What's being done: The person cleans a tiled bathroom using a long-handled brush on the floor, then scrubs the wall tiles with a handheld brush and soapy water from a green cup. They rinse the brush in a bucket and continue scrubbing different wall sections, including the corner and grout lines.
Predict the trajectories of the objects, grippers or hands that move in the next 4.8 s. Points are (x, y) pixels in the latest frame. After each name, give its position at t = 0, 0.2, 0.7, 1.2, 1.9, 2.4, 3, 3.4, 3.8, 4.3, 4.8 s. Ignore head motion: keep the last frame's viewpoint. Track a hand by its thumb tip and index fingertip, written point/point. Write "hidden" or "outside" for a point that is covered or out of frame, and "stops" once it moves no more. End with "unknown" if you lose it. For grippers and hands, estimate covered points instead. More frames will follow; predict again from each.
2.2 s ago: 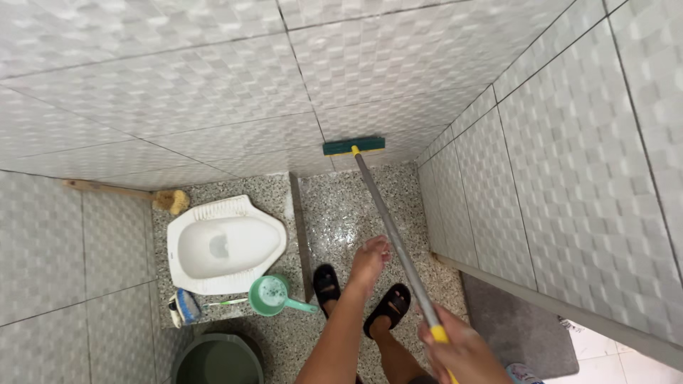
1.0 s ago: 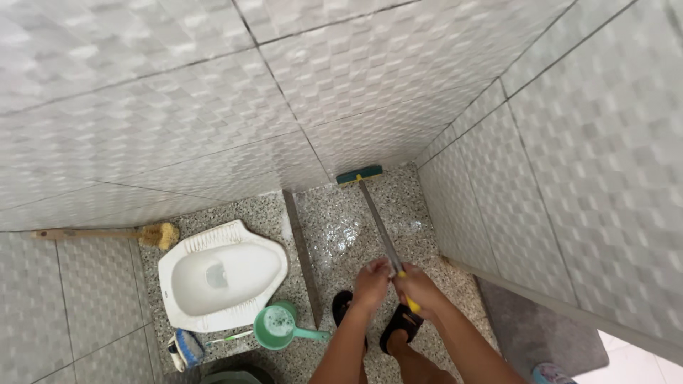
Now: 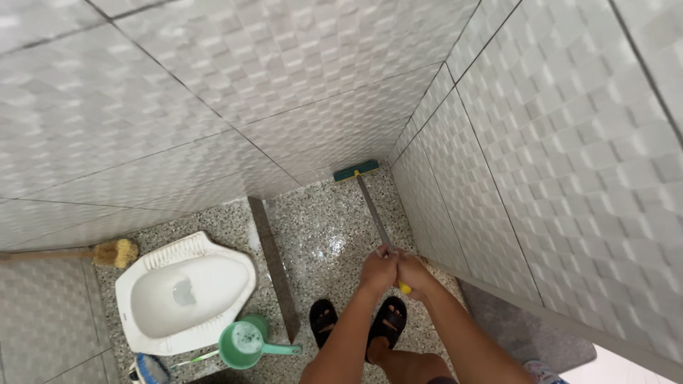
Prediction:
long-handled green brush: (374, 213) (375, 211) (409, 212) (369, 214) (395, 202) (386, 206) (400, 224) (455, 225) (432, 258) (528, 272) (451, 209)
left hand: (394, 252)/(386, 246) (394, 246)/(391, 244) (402, 216)/(404, 213) (377, 249)/(376, 244) (394, 212)/(397, 212) (404, 243)/(390, 232) (411, 238)/(407, 234) (467, 255)/(462, 248) (433, 319)/(417, 287) (524, 295)/(507, 278) (446, 255)/(436, 246)
right hand: (390, 255)/(380, 256) (389, 247)/(380, 250) (466, 342)/(454, 297) (393, 263)/(389, 254) (428, 301)/(427, 275) (401, 281)/(399, 275) (429, 342)/(423, 309) outside/(466, 360) (420, 335)/(418, 313) outside/(540, 370) (454, 263)/(449, 247)

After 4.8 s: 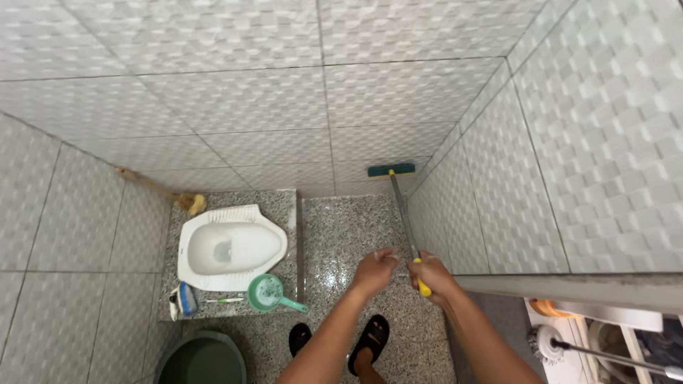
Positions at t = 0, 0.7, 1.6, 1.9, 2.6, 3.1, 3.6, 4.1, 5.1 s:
long-handled green brush: (404, 218) (322, 166) (325, 132) (312, 116) (316, 79) (406, 123) stops
green plastic dipper cup: (267, 292) (267, 292) (267, 292) (267, 292) (267, 292) (267, 292) (267, 292) (267, 292) (203, 180)
left hand: (395, 258)/(392, 252) (320, 208)/(322, 205) (279, 178)/(281, 176) (273, 180)/(275, 179) (245, 166)/(247, 167) (225, 177)/(228, 179) (210, 193)/(213, 194) (169, 209)/(172, 208) (205, 184)/(211, 187)
right hand: (407, 266)/(410, 253) (338, 193)/(337, 184) (330, 123)/(331, 124) (320, 103)/(321, 104) (342, 40)/(340, 48) (271, 111)/(269, 113) (179, 158)/(182, 160) (166, 188)/(168, 190) (166, 172)/(166, 171)

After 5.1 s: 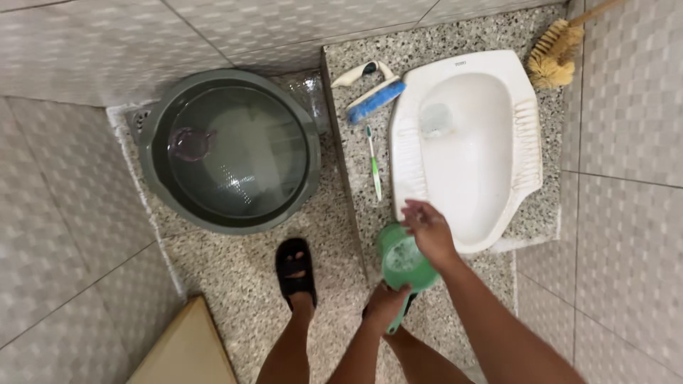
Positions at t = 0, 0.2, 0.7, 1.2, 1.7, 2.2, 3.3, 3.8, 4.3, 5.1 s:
green plastic dipper cup: (409, 263) (405, 261) (408, 241) outside hidden hidden hidden hidden hidden hidden
white hand brush with blue bristles: (370, 92) (370, 92) (404, 88) outside outside outside hidden hidden hidden hidden
left hand: (408, 285)/(401, 282) (398, 277)/(395, 285) (384, 258)/(371, 275) outside outside outside unknown
right hand: (408, 212)/(405, 202) (384, 142)/(385, 130) (393, 111)/(404, 103) outside/(584, 365) outside outside unknown

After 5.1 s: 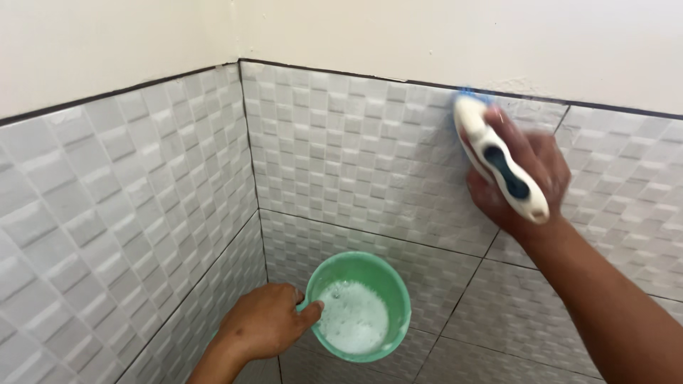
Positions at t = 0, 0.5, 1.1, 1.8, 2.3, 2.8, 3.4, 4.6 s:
green plastic dipper cup: (357, 306) (348, 315) (345, 291) (329, 290) (315, 280) (316, 299) (314, 326) outside
white hand brush with blue bristles: (493, 155) (408, 257) (357, 203) (310, 168) (305, 97) (310, 117) (348, 121) (363, 341)
left hand: (319, 308)/(292, 326) (311, 319)/(287, 336) (310, 297)/(285, 311) (293, 289)/(269, 302) (283, 286)/(261, 302) (289, 303)/(267, 326) (285, 341)/(269, 354) outside
right hand: (478, 155)/(489, 126) (398, 259)/(382, 249) (337, 215)/(323, 199) (304, 176)/(272, 153) (287, 117)/(263, 75) (295, 130)/(272, 92) (326, 135)/(308, 102) (356, 376)/(325, 349)

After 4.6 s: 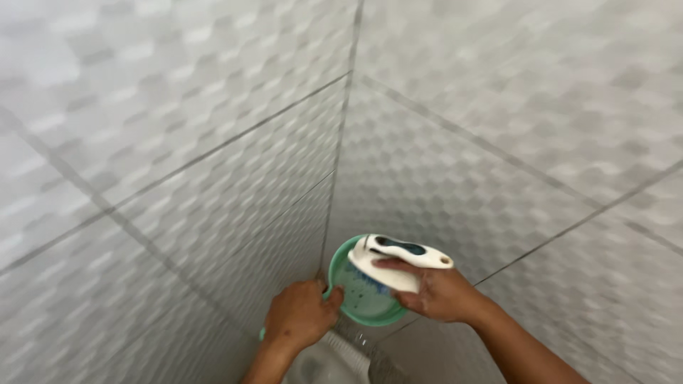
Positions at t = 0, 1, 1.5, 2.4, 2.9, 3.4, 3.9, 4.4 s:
green plastic dipper cup: (366, 288) outside outside outside stops
white hand brush with blue bristles: (392, 261) outside stops
left hand: (342, 289)/(323, 301) outside outside outside outside outside outside outside
right hand: (397, 291)/(376, 254) outside outside outside outside outside outside outside

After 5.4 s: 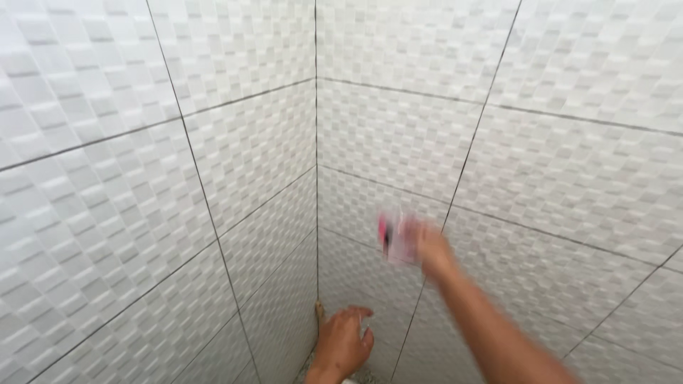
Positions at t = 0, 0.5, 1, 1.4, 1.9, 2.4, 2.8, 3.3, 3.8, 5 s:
small translucent pink cup: (398, 238) (415, 191) (433, 263) (438, 152) (405, 234) (341, 283) (249, 371) outside outside (188, 383)
left hand: (368, 331)/(367, 314) (382, 299)/(379, 283) (390, 325)/(383, 314) (396, 303)/(389, 293) (390, 337)/(383, 325) outside/(357, 382) outside outside outside outside
right hand: (413, 225)/(404, 231) (432, 197)/(423, 199) (417, 305)/(415, 318) (443, 163)/(436, 174) (399, 340)/(398, 348) (374, 375)/outside outside outside outside outside

